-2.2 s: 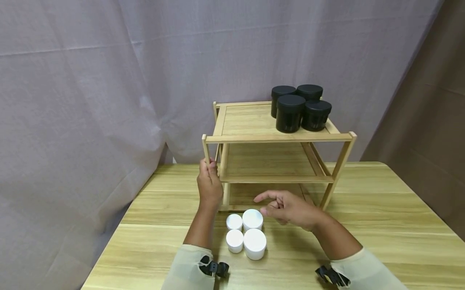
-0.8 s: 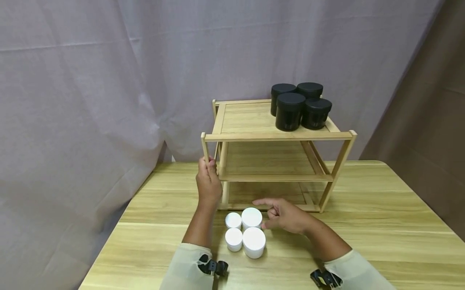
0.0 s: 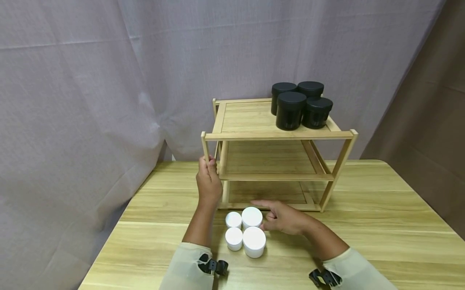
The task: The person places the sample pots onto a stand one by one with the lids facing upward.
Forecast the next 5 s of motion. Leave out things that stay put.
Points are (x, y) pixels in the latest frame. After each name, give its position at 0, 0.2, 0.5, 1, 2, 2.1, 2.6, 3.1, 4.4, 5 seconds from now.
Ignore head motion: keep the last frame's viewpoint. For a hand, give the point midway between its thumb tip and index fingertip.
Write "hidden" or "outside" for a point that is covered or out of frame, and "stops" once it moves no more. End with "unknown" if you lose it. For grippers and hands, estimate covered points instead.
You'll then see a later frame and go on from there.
large white sample pot: (252, 217) (252, 217) (252, 217) (252, 218) (254, 217) (255, 217) (257, 215) (260, 216) (268, 201) (272, 192)
right hand: (262, 213) (262, 213) (262, 215) (261, 215) (262, 215) (262, 214) (263, 213) (267, 213) (274, 199) (279, 188)

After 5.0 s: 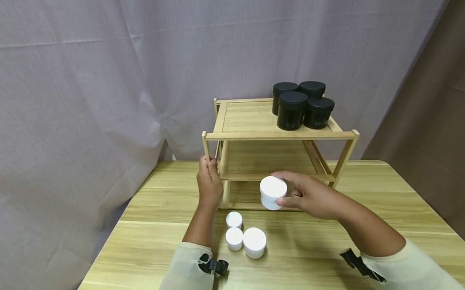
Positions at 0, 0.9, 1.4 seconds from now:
large white sample pot: (273, 193) (277, 178) (275, 166)
right hand: (279, 188) (283, 175) (280, 163)

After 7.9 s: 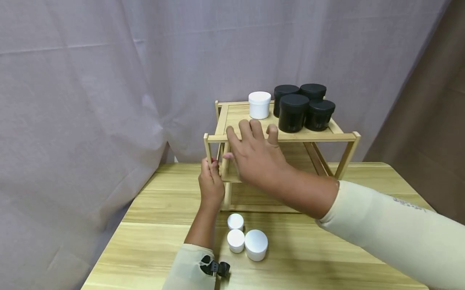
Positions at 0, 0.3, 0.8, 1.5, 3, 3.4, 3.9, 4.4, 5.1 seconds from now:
right hand: (235, 141) (228, 162) (248, 177) (265, 182) (264, 239) (265, 243) stops

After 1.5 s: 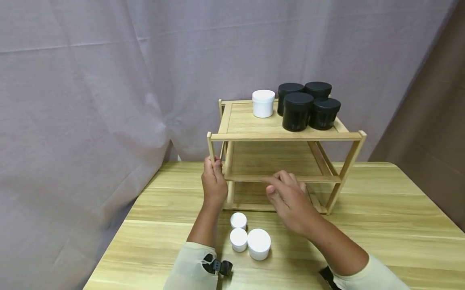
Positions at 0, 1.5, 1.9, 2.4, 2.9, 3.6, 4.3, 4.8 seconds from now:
large white sample pot: (259, 244) (259, 244) (259, 244) (259, 244) (259, 244) (260, 244) (260, 239) (262, 234)
right hand: (269, 182) (267, 238) (268, 242) (266, 243) (267, 245) (266, 242) (267, 237) (268, 230)

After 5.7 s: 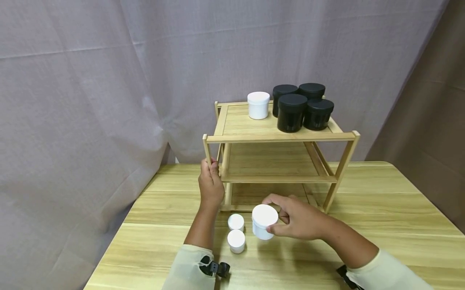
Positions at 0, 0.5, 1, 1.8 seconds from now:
large white sample pot: (264, 222) (265, 223) (269, 211) (272, 191)
right hand: (271, 221) (270, 220) (275, 208) (277, 188)

